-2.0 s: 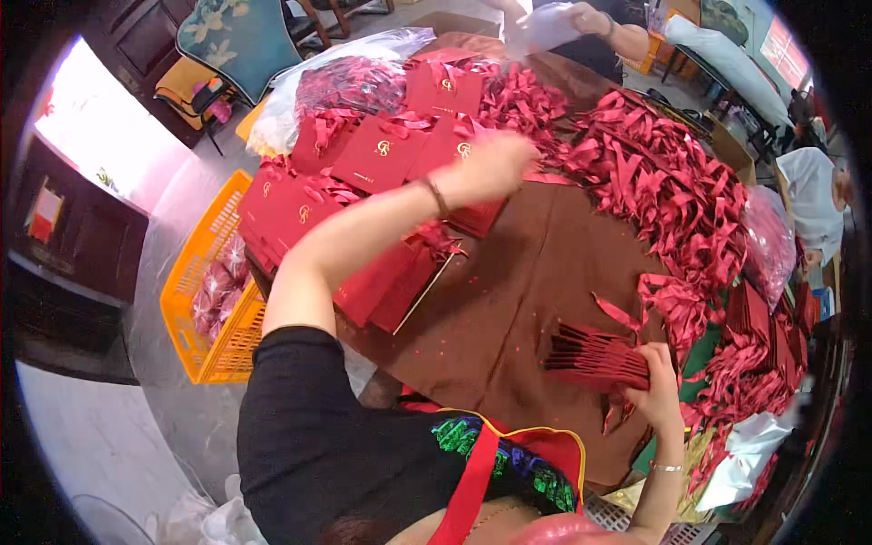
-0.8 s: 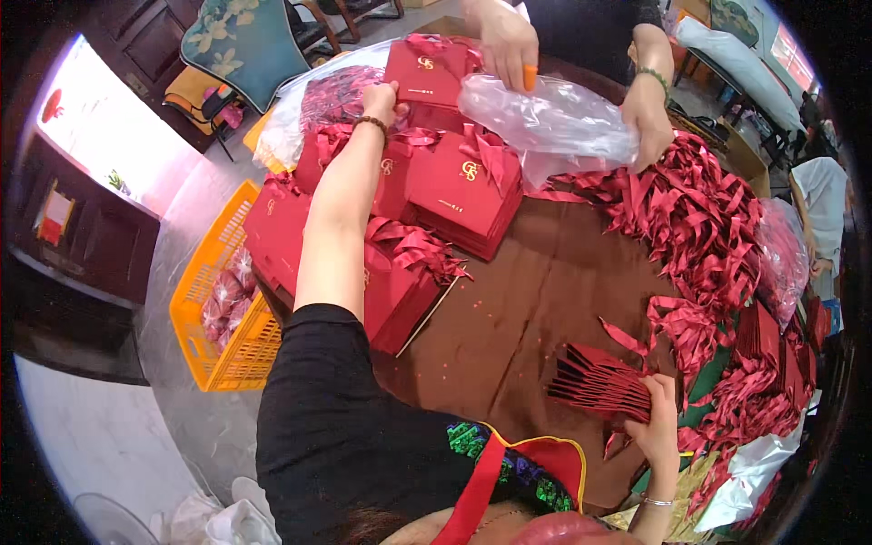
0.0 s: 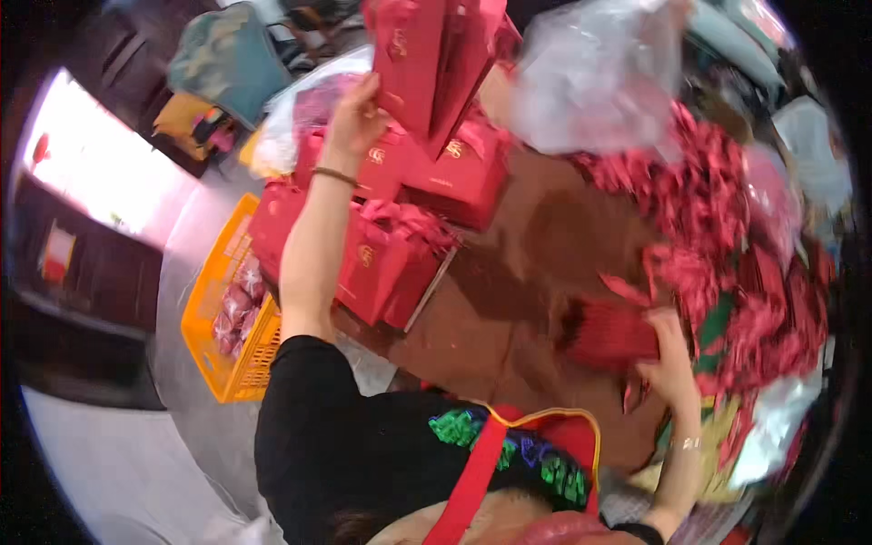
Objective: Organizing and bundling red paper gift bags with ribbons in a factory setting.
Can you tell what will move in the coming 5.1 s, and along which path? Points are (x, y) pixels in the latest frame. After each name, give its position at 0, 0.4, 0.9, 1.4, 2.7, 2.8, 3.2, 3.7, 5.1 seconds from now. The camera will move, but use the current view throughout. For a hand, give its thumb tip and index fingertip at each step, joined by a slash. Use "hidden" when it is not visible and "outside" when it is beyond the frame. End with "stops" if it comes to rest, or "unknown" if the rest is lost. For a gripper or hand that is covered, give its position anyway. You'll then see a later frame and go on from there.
stack of red gift bags: (610, 335) (606, 325) (608, 329) (611, 324) (625, 313) (626, 313) (632, 325) (632, 326) (615, 329)
small bunch of red gift bags: (433, 65) (651, 292) (643, 295) hidden hidden hidden hidden hidden hidden
left hand: (369, 83)/(376, 72) (602, 262)/(618, 243) (602, 287)/(601, 273) (570, 360)/(577, 249) (584, 271)/(609, 239) (592, 268)/(612, 246) (609, 326)/(644, 294) (601, 314)/(630, 294) (599, 329)/(616, 287)
right hand: (646, 362)/(649, 319) (638, 344)/(648, 301) (636, 346)/(648, 302) (638, 347)/(649, 299) (620, 339)/(662, 303) (619, 340)/(659, 305) (621, 334)/(651, 308) (672, 332)/(688, 310) (616, 371)/(612, 343)

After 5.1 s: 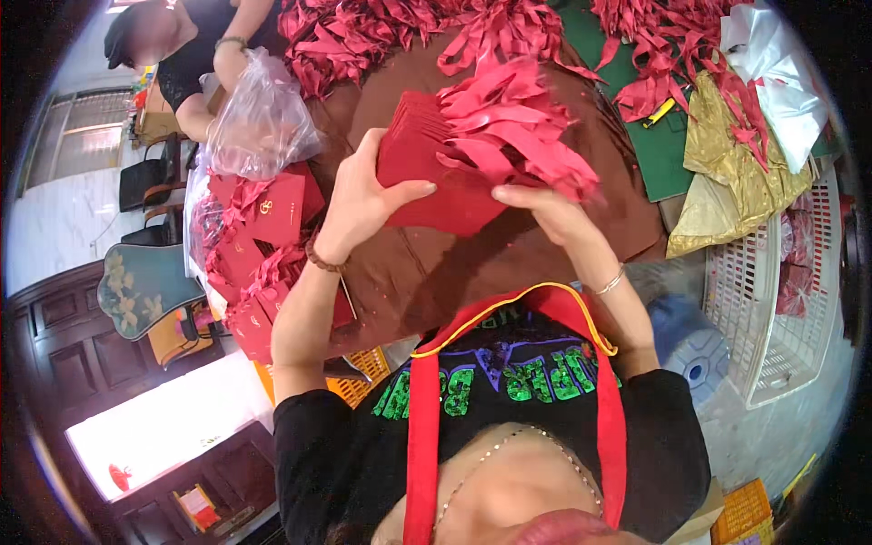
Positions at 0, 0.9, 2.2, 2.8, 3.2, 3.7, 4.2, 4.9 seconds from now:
stack of red gift bags: (450, 163) (453, 175) (469, 137) (188, 144) (203, 133) (246, 127) (297, 111) (318, 101)
clear plastic bag: (262, 120) (262, 120) (262, 120) (262, 120) (262, 120) (291, 124) (308, 125) (307, 132)
left hand: (425, 185)/(402, 138) (419, 197)/(397, 147) (450, 159)/(410, 144) (152, 142)/(125, 139) (157, 170)/(159, 158) (223, 142)/(232, 136) (279, 114)/(283, 111) (298, 113)/(302, 112)
right hand: (494, 194)/(482, 169) (492, 191)/(496, 144) (520, 95)/(509, 74) (178, 75)/(172, 23) (322, 138)/(324, 128) (355, 162)/(326, 130) (359, 159)/(366, 127) (353, 172)/(336, 157)

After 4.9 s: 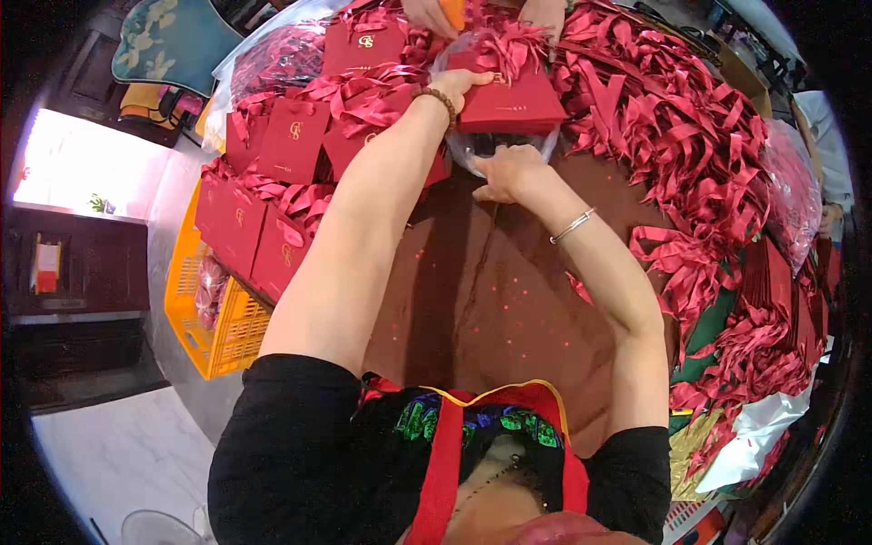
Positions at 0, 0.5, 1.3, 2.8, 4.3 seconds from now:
stack of red gift bags: (504, 90) (495, 95) (505, 108) (495, 127) (481, 116)
clear plastic bag: (501, 140) (509, 142) (509, 155) (468, 163) (468, 163)
left hand: (479, 76)/(480, 77) (484, 83)/(467, 80) (475, 96)/(432, 75) (501, 110)/(472, 99) (360, 128)/(375, 91)
right hand: (474, 202)/(471, 164) (537, 168)/(534, 161) (552, 160)/(554, 153) (499, 163)/(494, 120) (410, 133)/(410, 135)

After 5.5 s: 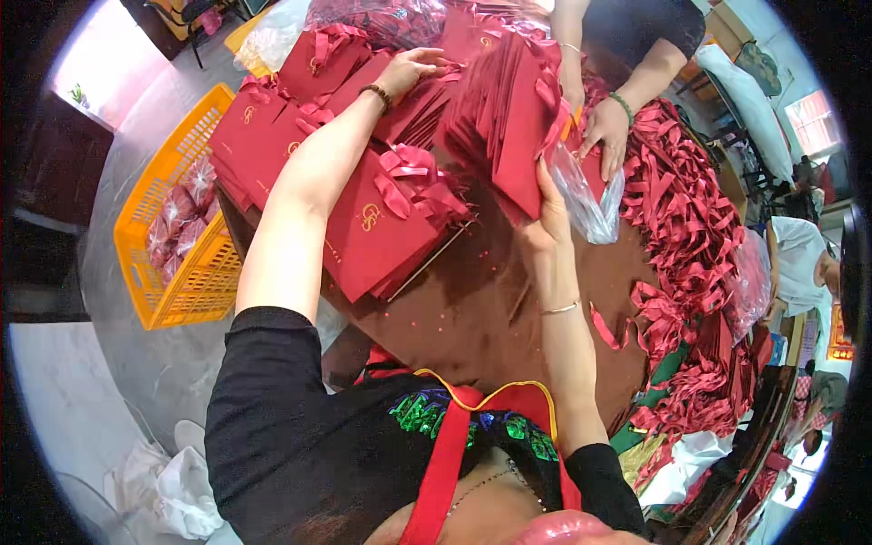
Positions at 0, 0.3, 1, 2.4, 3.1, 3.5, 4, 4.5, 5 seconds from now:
stack of red gift bags: (504, 123) (522, 139) (615, 348) (600, 341) (592, 333) (589, 332) (599, 335) stops
left hand: (435, 63)/(442, 48) (462, 50)/(477, 39) (603, 339)/(640, 320) (579, 347)/(601, 280) (565, 349)/(582, 283) (568, 335)/(565, 283) (568, 336)/(571, 318) (573, 337)/(576, 314) (577, 339)/(582, 302)
right hand: (541, 163)/(520, 149) (562, 177)/(551, 150) (529, 376)/(525, 370) (656, 358)/(653, 324) (583, 355)/(633, 333) stops

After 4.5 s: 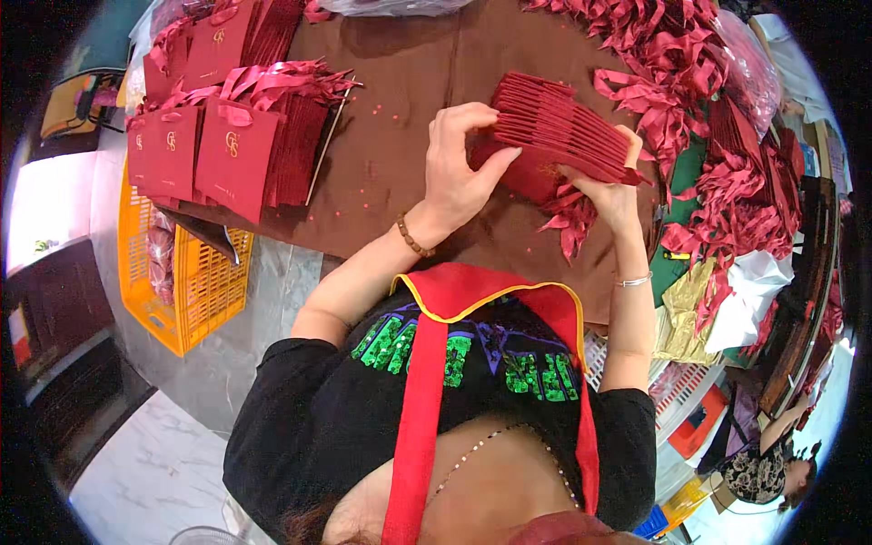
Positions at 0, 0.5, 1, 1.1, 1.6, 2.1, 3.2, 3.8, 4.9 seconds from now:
stack of red gift bags: (556, 135) (555, 138) (556, 140) (559, 150) (548, 144) (547, 144) (539, 129) (559, 110) (656, 3)
left hand: (514, 149)/(493, 117) (518, 149)/(496, 100) (518, 147)/(542, 65) (521, 142)/(577, 74) (531, 133)/(553, 112) (520, 133)/(543, 113) (516, 139)/(500, 44) (497, 147)/(484, 85) (606, 97)/outside
right hand: (563, 170)/(613, 126) (560, 171)/(609, 128) (560, 172)/(606, 127) (554, 168)/(598, 120) (554, 178)/(595, 108) (573, 183)/(630, 104) (570, 145)/(573, 113) (543, 154)/(558, 119) (659, 40)/(679, 10)

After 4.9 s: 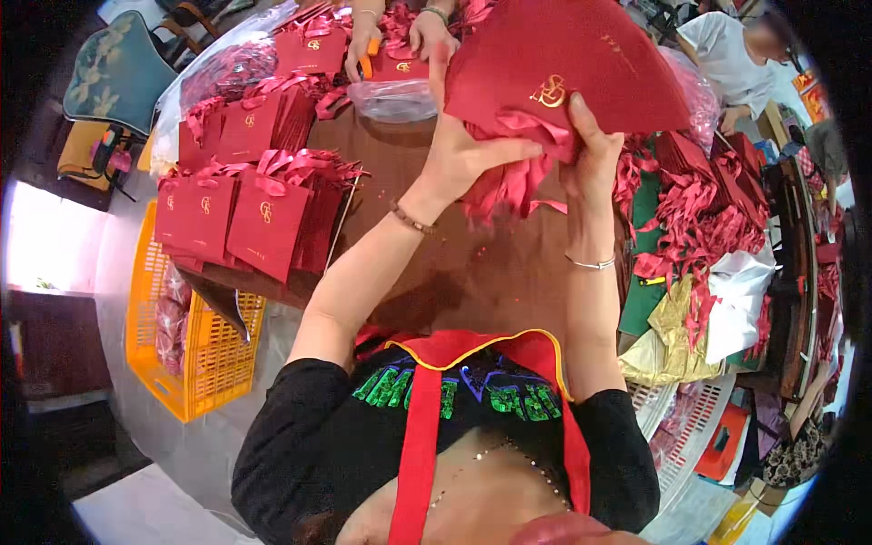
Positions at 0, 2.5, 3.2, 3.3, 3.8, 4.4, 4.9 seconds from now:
stack of red gift bags: (561, 71) (346, 21) (400, 64) (394, 60) (393, 64) stops
clear plastic bag: (395, 98) (395, 98) (451, 92) (448, 91) (445, 99) (436, 99) (436, 95)
left hand: (536, 146)/(488, 52) (327, 18)/(331, 24) (380, 62)/(381, 66) (379, 58)/(380, 63) (377, 59)/(377, 64) (381, 52)/(373, 58) (378, 58)/(367, 61)
right hand: (569, 97)/(584, 68) (404, 82)/(401, 77) (434, 146)/(437, 130) (433, 147)/(435, 130) (453, 98)/(449, 85) (432, 109)/(424, 93) (436, 90)/(423, 84)

